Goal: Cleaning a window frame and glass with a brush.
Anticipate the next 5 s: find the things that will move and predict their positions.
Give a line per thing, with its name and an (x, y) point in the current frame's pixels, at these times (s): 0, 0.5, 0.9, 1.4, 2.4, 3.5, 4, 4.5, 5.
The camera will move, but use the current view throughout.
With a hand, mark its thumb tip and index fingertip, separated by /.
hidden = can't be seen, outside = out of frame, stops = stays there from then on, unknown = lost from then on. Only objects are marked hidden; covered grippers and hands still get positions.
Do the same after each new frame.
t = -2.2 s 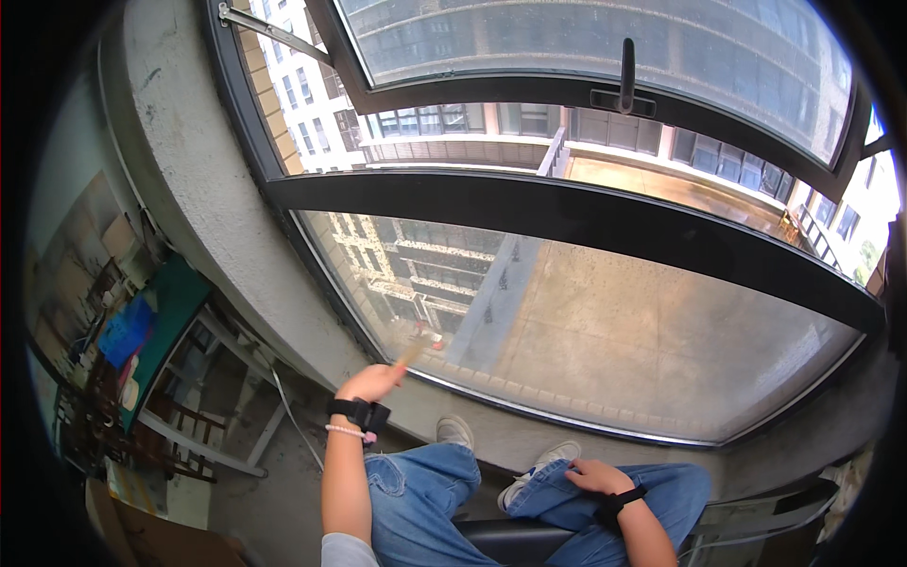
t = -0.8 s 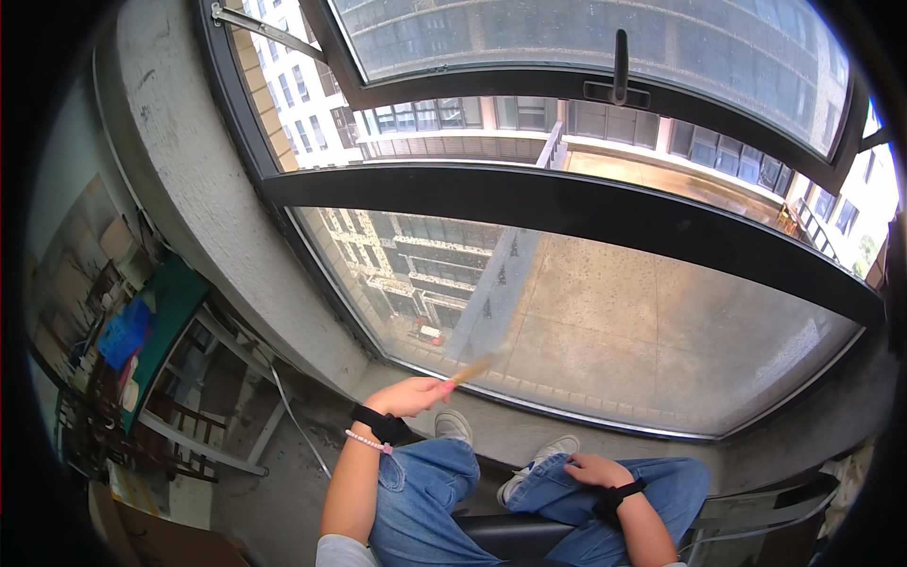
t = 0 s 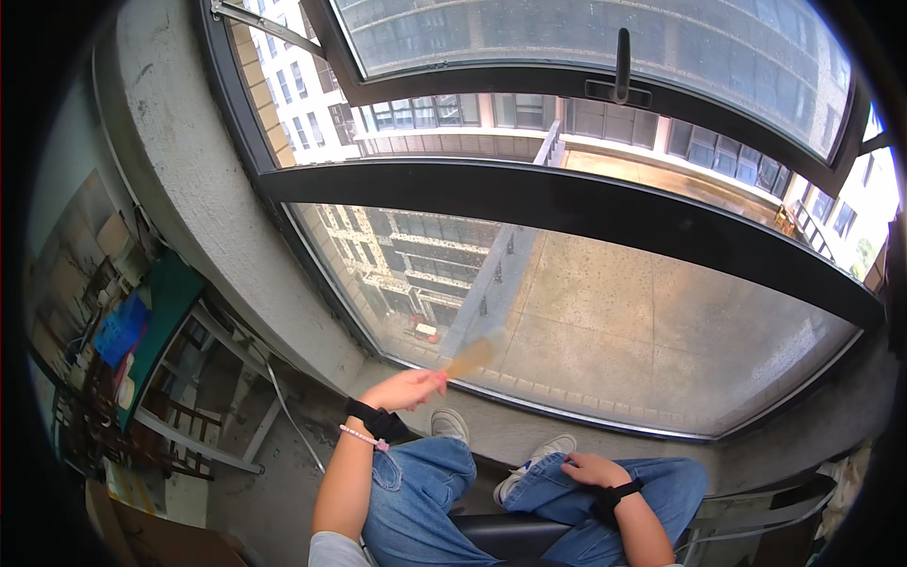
flat wooden-handled brush: (465, 363) (449, 373) (380, 342) (372, 349) (447, 365) (464, 380) (418, 362) (541, 437) (571, 434)
left hand: (443, 372)/(435, 392) (426, 371)/(416, 389) (385, 358)/(378, 366) (378, 357)/(367, 368) (424, 378)/(423, 392) (435, 384)/(436, 400) (404, 367)/(403, 380) (520, 452)/(510, 450) (578, 482)/(584, 450)
right hand: (562, 464)/(566, 458) (563, 463)/(567, 458) (561, 464)/(565, 458) (560, 463)/(565, 460) (576, 472)/(560, 465) (564, 472)/(562, 458) (563, 472)/(563, 460) (540, 469)/(541, 429) (569, 437)/(577, 430)

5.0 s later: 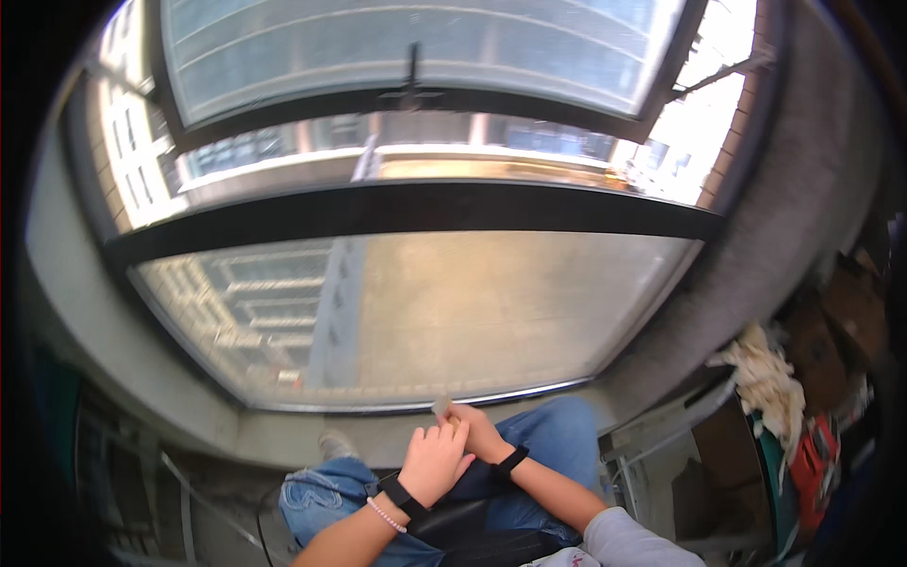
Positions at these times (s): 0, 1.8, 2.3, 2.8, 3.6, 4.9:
flat wooden-handled brush: (446, 415) (705, 274) (720, 297) (668, 334) (668, 339) (637, 363)
right hand: (447, 420)/(451, 411) (714, 299)/(707, 285) (728, 326)/(716, 309) (675, 344)/(669, 341) (672, 362)/(666, 351) (653, 363)/(645, 359)

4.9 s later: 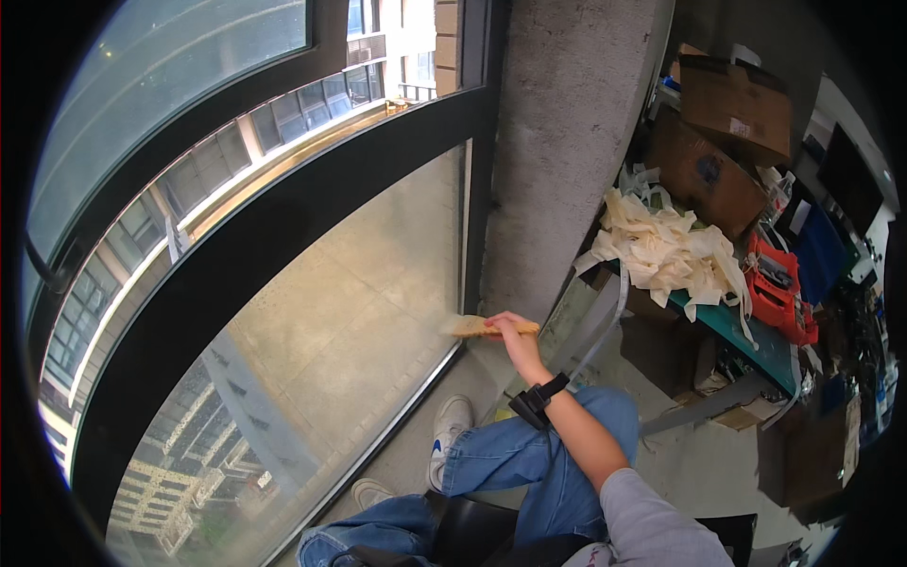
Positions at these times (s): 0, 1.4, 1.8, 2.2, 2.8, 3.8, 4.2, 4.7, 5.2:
flat wooden-handled brush: (482, 327) (475, 317) (479, 316) (482, 342) (471, 352) (484, 339) (442, 375) (461, 358) (459, 358)
left hand: outside outside outside outside outside outside/(491, 565) stops
right hand: (501, 315)/(489, 315) (492, 322)/(487, 318) (506, 313)/(496, 312) (494, 330)/(491, 334) (487, 339)/(484, 344) (510, 329)/(502, 331) (464, 347)/(455, 358) (476, 344)/(470, 349) (475, 345)/(468, 347)

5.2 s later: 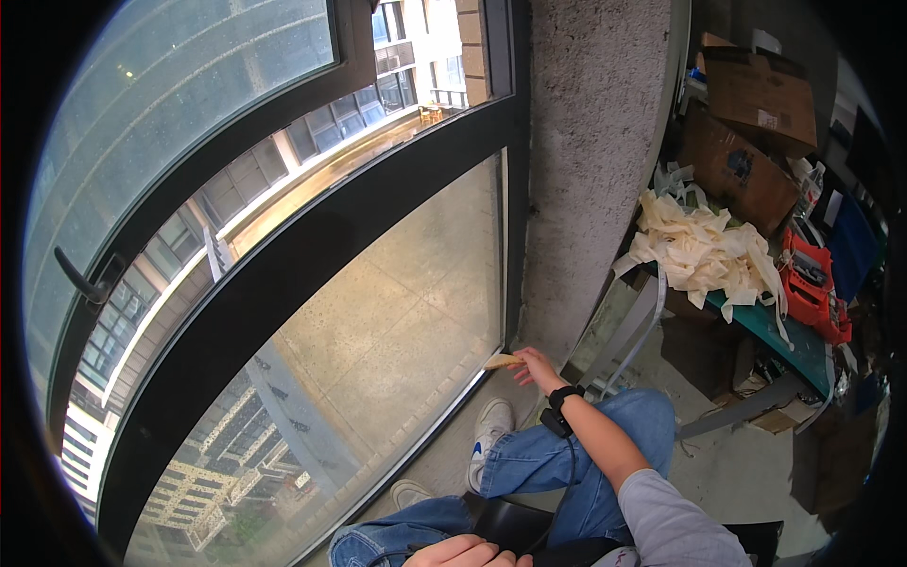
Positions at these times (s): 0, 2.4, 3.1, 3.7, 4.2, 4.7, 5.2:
flat wooden-handled brush: (505, 360) (505, 340) (480, 377) (473, 374) (471, 374) (468, 376) (476, 374)
left hand: (535, 566)/(525, 560) (541, 565)/(529, 557) (536, 560)/(524, 555) (540, 552)/(529, 552) (541, 551)/(531, 547) (542, 553)/(537, 549) (527, 551)/(538, 542)
right hand: (521, 347)/(514, 348) (518, 331)/(512, 340) (495, 345)/(490, 361) (495, 340)/(486, 358) (493, 342)/(487, 359) (496, 337)/(491, 354) (494, 344)/(492, 356)

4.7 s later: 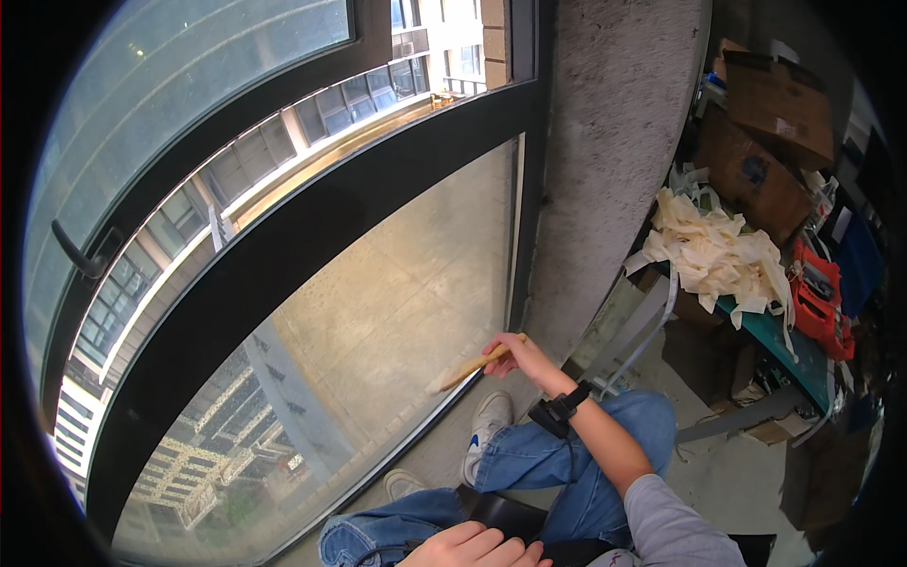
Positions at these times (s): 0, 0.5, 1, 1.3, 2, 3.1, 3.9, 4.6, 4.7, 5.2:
flat wooden-handled brush: (469, 367) (477, 365) (495, 341) (517, 322) (508, 322) (507, 323) (516, 320) (529, 289) (525, 291) (539, 282)
left hand: (539, 555)/(535, 551) (524, 552)/(536, 544) (524, 556)/(530, 549) (524, 558)/(528, 549) outside/(520, 565) outside outside/(513, 557) (522, 561)/(511, 550) stops
right hand: (500, 328)/(494, 345) (497, 335)/(495, 348) (513, 330)/(509, 335) (530, 312)/(524, 319) (523, 322)/(521, 322) (526, 323)/(526, 322) (538, 325)/(531, 326) (540, 315)/(541, 298) (536, 318)/(537, 302) (561, 305)/(555, 289)

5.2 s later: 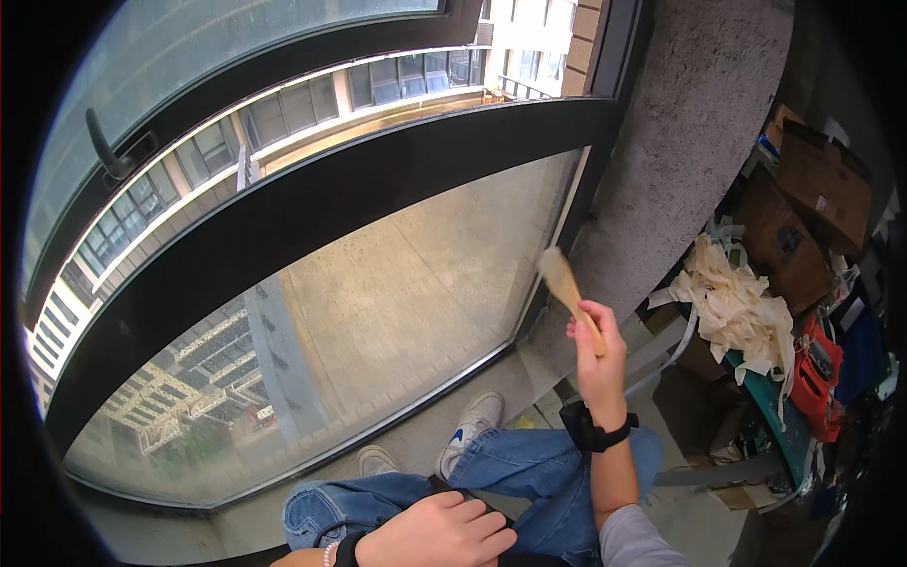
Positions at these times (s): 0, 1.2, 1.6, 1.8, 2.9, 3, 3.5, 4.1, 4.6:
flat wooden-handled brush: (568, 293) (498, 342) (576, 276) (559, 285) (513, 350) (480, 371) (502, 355) (498, 358) (491, 363)
left hand: (493, 558)/(487, 546) (503, 547)/(490, 542) (506, 548)/(490, 544) (504, 547)/(489, 543) (509, 539)/(494, 534) (506, 539)/(491, 534) unknown
right hand: (584, 320)/(582, 304) (575, 382)/(556, 356) (611, 321)/(604, 294) (563, 320)/(569, 302) (508, 359)/(510, 359) (501, 361)/(495, 368) (510, 358)/(507, 359) stops

